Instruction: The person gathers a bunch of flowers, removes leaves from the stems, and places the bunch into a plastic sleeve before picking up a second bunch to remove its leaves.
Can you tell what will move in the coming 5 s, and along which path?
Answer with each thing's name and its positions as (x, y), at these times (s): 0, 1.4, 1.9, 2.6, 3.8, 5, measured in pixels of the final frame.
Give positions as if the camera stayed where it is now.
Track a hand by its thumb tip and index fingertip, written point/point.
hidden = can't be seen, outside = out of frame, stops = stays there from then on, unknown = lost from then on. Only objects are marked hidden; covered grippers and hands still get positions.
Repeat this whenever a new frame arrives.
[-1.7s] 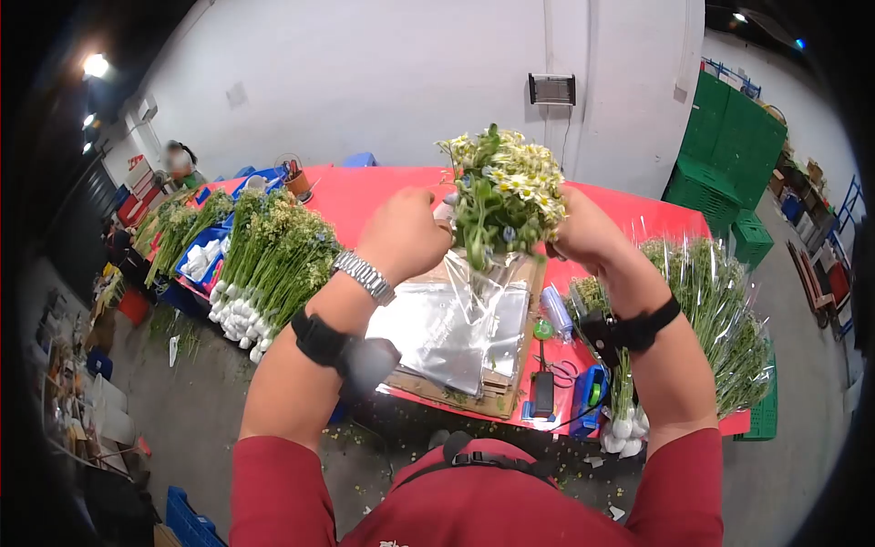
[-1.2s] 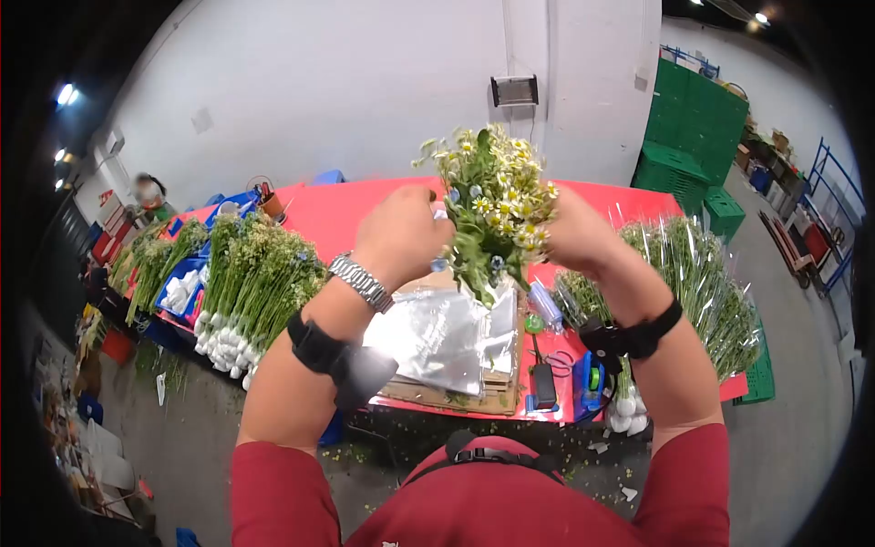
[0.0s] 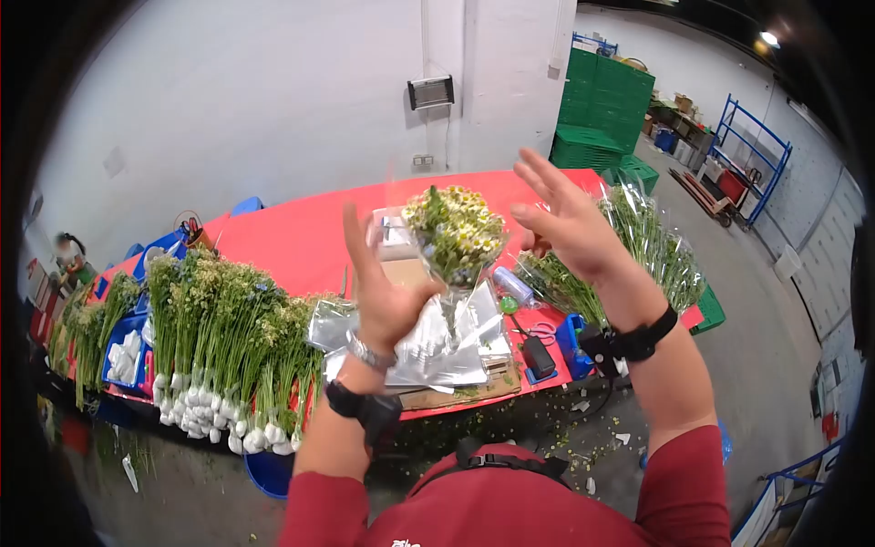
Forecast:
bunch of chamomile flowers: (451, 260) (533, 367) (539, 395) (572, 378) (568, 370) (596, 379)
clear plastic sleeve: (448, 280) (527, 359) (527, 395) (534, 375) (555, 369) (569, 390)
left hand: (448, 278)/(352, 205) (589, 402)/(586, 398) (579, 397)/(575, 396) (608, 388)/(596, 389) (596, 377)/(590, 366) (618, 387)/(604, 375)
right hand: (526, 212)/(526, 157) (588, 422)/(589, 421) (589, 356)/(590, 355) (608, 388)/(609, 386) (600, 386)/(597, 389) (650, 381)/(649, 382)

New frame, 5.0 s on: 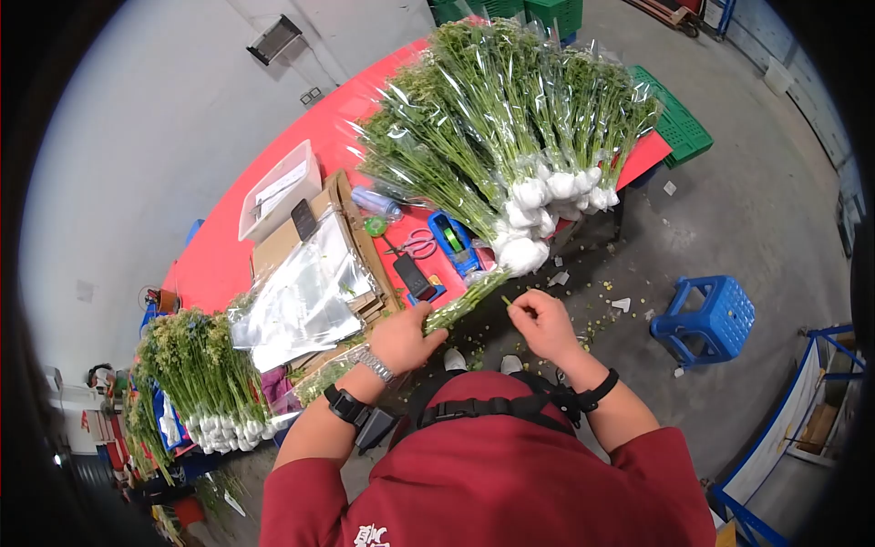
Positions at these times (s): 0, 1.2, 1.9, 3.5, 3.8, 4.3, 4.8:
bunch of chamomile flowers: (405, 332) (456, 124) hidden hidden hidden hidden hidden
clear plastic sleeve: (349, 366) (444, 104) hidden hidden hidden hidden hidden
bunch of chamomile flowers: hidden hidden hidden hidden (172, 374) (137, 384) (146, 398)
left hand: (446, 334)/(428, 317) (377, 437)/(367, 435) (389, 478)/(396, 484) unknown
right hand: (511, 311)/(515, 310) (473, 180)/(472, 144) (450, 306)/(445, 292) unknown

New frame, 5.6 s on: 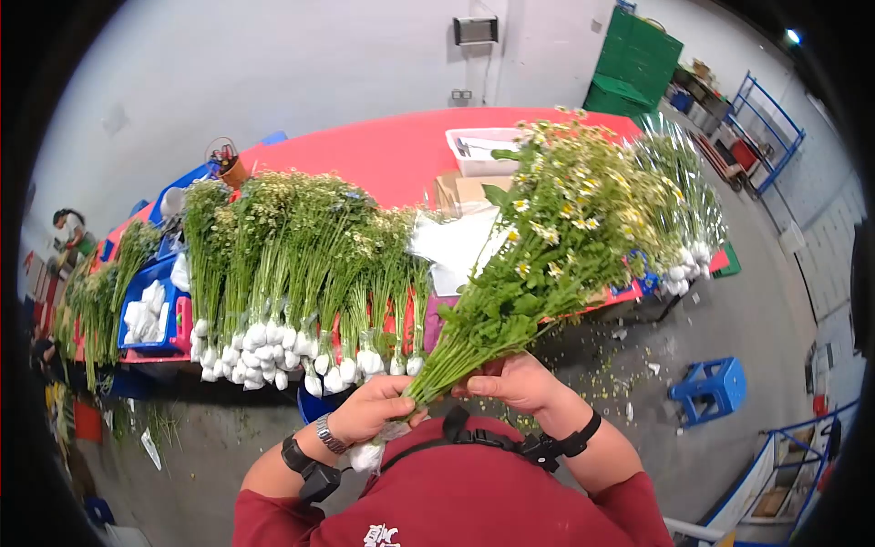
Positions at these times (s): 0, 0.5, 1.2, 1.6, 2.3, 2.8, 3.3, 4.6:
bunch of chamomile flowers: (526, 280) (543, 341) (558, 358) (573, 356) (577, 358) (565, 361) (564, 363) (563, 346)
left hand: (416, 402)/(434, 403) (456, 379)/(453, 356) (416, 346)/(424, 330) (495, 380)/(500, 360) (464, 389)/(472, 379) (485, 394)/(489, 358) (472, 396)/(467, 382) (467, 388)/(460, 379)
right hand: (469, 382)/(453, 358) (451, 407)/(444, 376) (474, 410)/(465, 381) (492, 420)/(465, 409) (506, 421)/(472, 412) (488, 424)/(471, 403) (481, 423)/(468, 410) (474, 390)/(470, 374)

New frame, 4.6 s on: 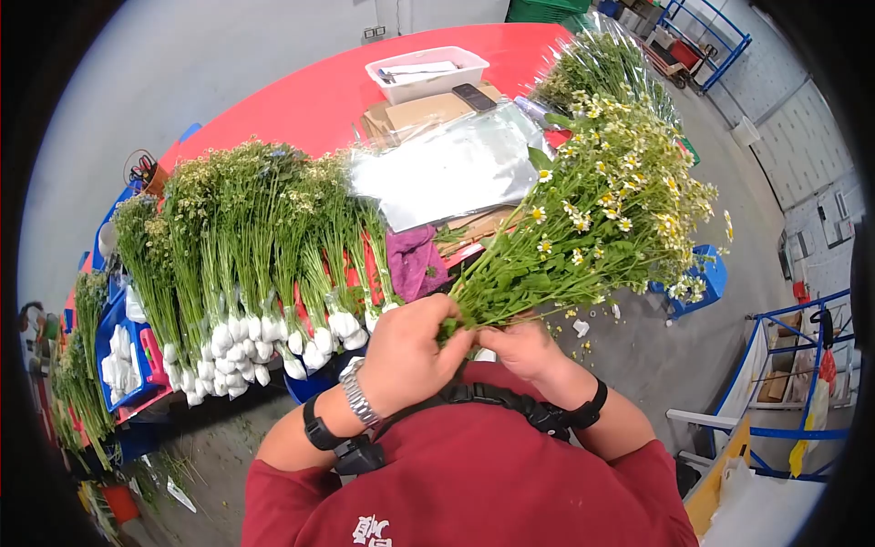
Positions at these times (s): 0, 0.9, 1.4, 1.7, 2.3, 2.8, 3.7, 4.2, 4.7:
bunch of chamomile flowers: (561, 253) (556, 259) (552, 257) (541, 257) (560, 254) (570, 259) (557, 262) (555, 263) (574, 267)
left hand: (462, 328)/(451, 319) (465, 331)/(459, 314) (453, 327)/(444, 325) (377, 311)/(370, 301) (471, 321)/(469, 309) (477, 314)/(471, 304) (417, 327)/(411, 321) (326, 339)/(318, 318) (460, 317)/(451, 308)
right hand: (469, 327)/(459, 310) (467, 344)/(456, 324) (467, 334)/(458, 310) (475, 329)/(464, 307) (470, 344)/(461, 314) (472, 347)/(464, 333) (484, 319)/(478, 307) (477, 334)/(468, 313) (470, 351)/(457, 315)

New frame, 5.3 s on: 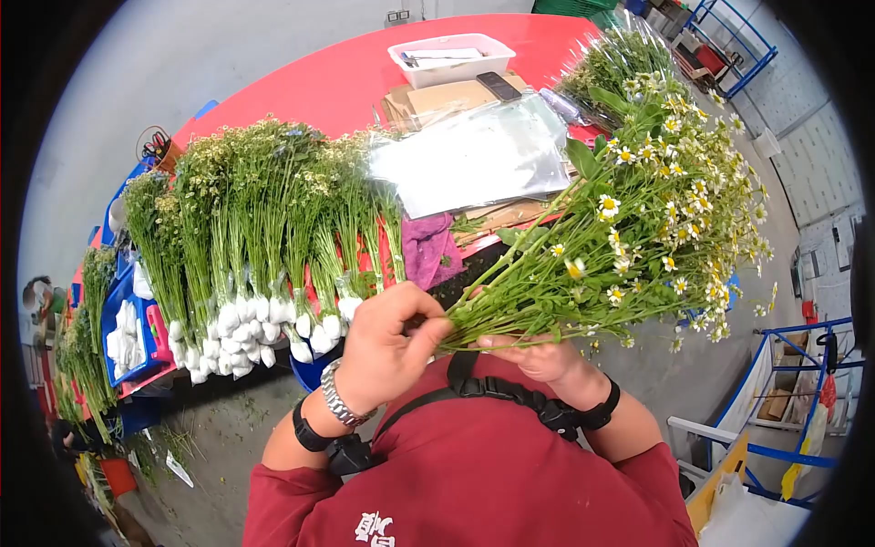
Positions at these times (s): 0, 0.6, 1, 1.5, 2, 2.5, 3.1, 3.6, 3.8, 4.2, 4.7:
bunch of chamomile flowers: (588, 267) (593, 271) (604, 280) (608, 280) (604, 261) (586, 274) (587, 270) (542, 284) (553, 289) (546, 320) (549, 343)
left hand: (440, 320)/(432, 320) (488, 315)/(491, 297) (499, 308)/(494, 306) (498, 320)/(492, 309) (520, 306)/(514, 296) (531, 272)/(525, 269) (276, 316)/(273, 320) (385, 372)/(374, 350) (435, 368)/(419, 350) (362, 348)/(353, 340) (416, 394)/(405, 385)
right hand: (482, 348)/(471, 326) (486, 362)/(471, 342) (494, 364)/(475, 351) (492, 377)/(469, 365) (492, 335)/(476, 323) (470, 347)/(461, 349) (497, 337)/(481, 307) (477, 351)/(456, 313) (459, 362)/(443, 330) (447, 373)/(436, 338) (455, 395)/(444, 353)

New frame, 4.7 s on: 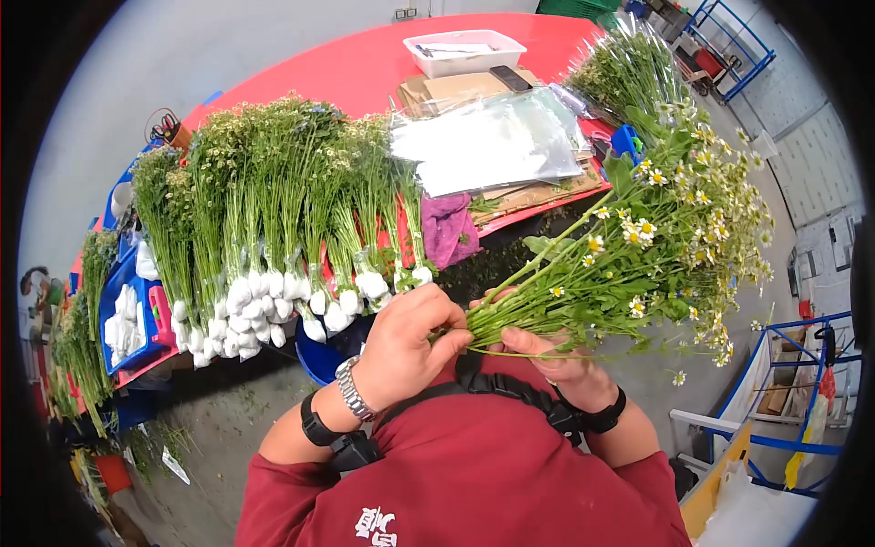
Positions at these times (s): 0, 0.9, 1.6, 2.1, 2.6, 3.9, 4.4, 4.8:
bunch of chamomile flowers: (595, 280) (698, 335) (694, 331) (693, 334) (660, 340) (661, 323) (667, 318) (672, 319)
left hand: (464, 341)/(455, 329) (560, 384)/(562, 368) (641, 400)/(631, 396) (634, 399)/(626, 399) (610, 404)/(611, 427) (626, 401)/(614, 397) (628, 404)/(616, 395) (632, 402)/(621, 392)
right hand: (508, 336)/(492, 298) (644, 387)/(631, 360) (649, 408)/(644, 400) (658, 414)/(650, 402) (642, 419)/(622, 403) (686, 389)/(686, 381) (677, 364)/(685, 358) (688, 363)/(693, 363)

